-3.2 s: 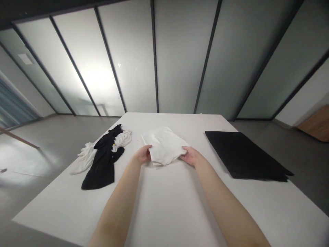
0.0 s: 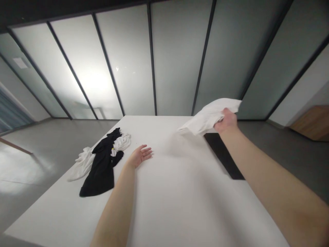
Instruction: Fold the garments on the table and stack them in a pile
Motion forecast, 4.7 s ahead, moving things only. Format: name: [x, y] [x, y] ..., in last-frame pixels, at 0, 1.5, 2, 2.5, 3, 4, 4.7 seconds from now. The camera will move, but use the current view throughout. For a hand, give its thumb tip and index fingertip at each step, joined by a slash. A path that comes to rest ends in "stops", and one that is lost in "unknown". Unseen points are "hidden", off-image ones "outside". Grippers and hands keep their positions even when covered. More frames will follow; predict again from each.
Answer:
folded white garment: [210, 116] hidden [243, 157] stops
black T-shirt with LIFE print: [102, 164] [102, 164] [102, 164] [102, 164] [102, 164] [105, 158] [158, 169]
left hand: [146, 146]/[146, 146] [146, 147]/[146, 146] [146, 146]/[146, 146] [147, 147]/[146, 147] [158, 167]/[159, 163] [121, 151]/[114, 145] [151, 157]/[147, 151]

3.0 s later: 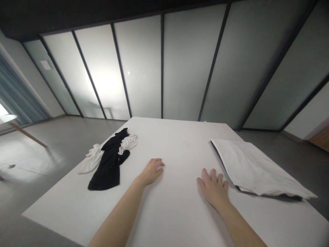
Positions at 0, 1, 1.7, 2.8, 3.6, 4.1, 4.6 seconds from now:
black T-shirt with LIFE print: [108, 161] [112, 155] [162, 171] [164, 187] [164, 189] [162, 187] [163, 191]
left hand: [162, 168]/[163, 164] [128, 150]/[121, 144] [155, 158]/[152, 152] [165, 171]/[164, 166] [156, 151]/[157, 154] [148, 149]/[154, 152] [145, 158]/[149, 157]
right hand: [198, 178]/[204, 170] [196, 175]/[192, 174] [195, 175]/[192, 167] [209, 166]/[208, 162] [199, 171]/[198, 161] [213, 166]/[204, 160] [199, 172]/[198, 172]

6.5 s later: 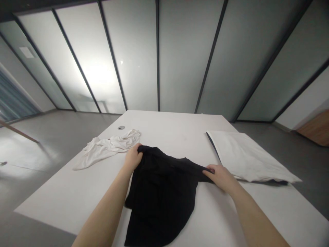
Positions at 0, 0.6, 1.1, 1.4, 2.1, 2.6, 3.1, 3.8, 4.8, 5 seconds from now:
black T-shirt with LIFE print: [163, 191] [165, 181] [173, 174] [172, 180] [180, 183] [175, 189] [171, 181] [167, 178] stops
left hand: [140, 152]/[143, 148] [145, 147]/[147, 146] [137, 144]/[139, 145] [155, 155]/[153, 158] [140, 143]/[143, 145] [140, 143]/[146, 146] [139, 142]/[142, 135] [141, 153]/[141, 148] [156, 157]/[158, 157] [162, 168]/[165, 164]
right hand: [203, 170]/[205, 174] [216, 155]/[216, 157] unknown

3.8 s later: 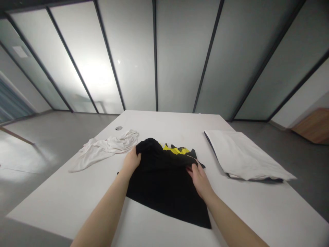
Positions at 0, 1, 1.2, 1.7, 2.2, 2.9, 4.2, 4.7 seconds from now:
black T-shirt with LIFE print: [166, 178] [167, 178] [167, 178] [173, 189] [173, 184] [170, 185] [169, 185] [165, 182]
left hand: [139, 154]/[139, 149] [153, 158]/[156, 157] [160, 169]/[163, 164] [164, 162]/[159, 152] [151, 147]/[151, 146] [149, 137]/[148, 138] [141, 150]/[137, 148] [132, 137]/[136, 136]
right hand: [192, 162]/[188, 156] [196, 160]/[193, 160] [196, 160]/[192, 159] [208, 156]/[203, 158] [213, 154]/[210, 150] [208, 145]/[206, 145] [186, 170]/[188, 170] [168, 162]/[172, 153]

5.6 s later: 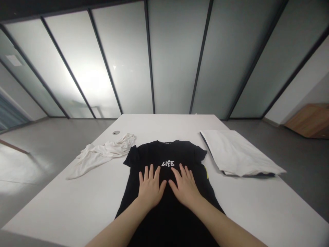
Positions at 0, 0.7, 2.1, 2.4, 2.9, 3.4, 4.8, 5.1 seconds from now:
black T-shirt with LIFE print: [167, 193] [167, 193] [165, 183] [166, 190] [167, 194] [166, 186] [164, 182] [163, 181]
left hand: [163, 179]/[159, 166] [144, 148]/[139, 145] [143, 152]/[137, 147] [158, 163]/[154, 154] [160, 153]/[154, 149] [149, 148]/[145, 143] [141, 150]/[138, 145] [147, 152]/[142, 149]
right hand: [171, 179]/[173, 168] [188, 150]/[197, 146] [183, 147]/[187, 142] [174, 160]/[176, 151] [168, 155]/[173, 148] [179, 146]/[181, 141] [185, 145]/[184, 144] [173, 152]/[175, 147]

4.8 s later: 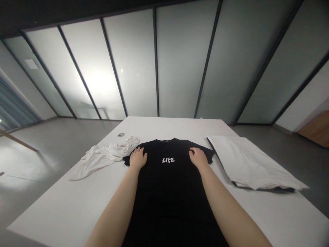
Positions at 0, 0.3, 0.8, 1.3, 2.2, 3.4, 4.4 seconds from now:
left hand: [145, 153]/[142, 149] [151, 156]/[147, 153] [147, 151]/[142, 149] [136, 149]/[131, 148] [161, 156]/[155, 149] [151, 152]/[146, 147] [135, 146]/[129, 143]
right hand: [190, 151]/[189, 149] [179, 158]/[180, 152] [175, 158]/[180, 151] [175, 158]/[179, 151] [175, 156]/[178, 149] [186, 152]/[189, 147] [186, 145]/[183, 144]

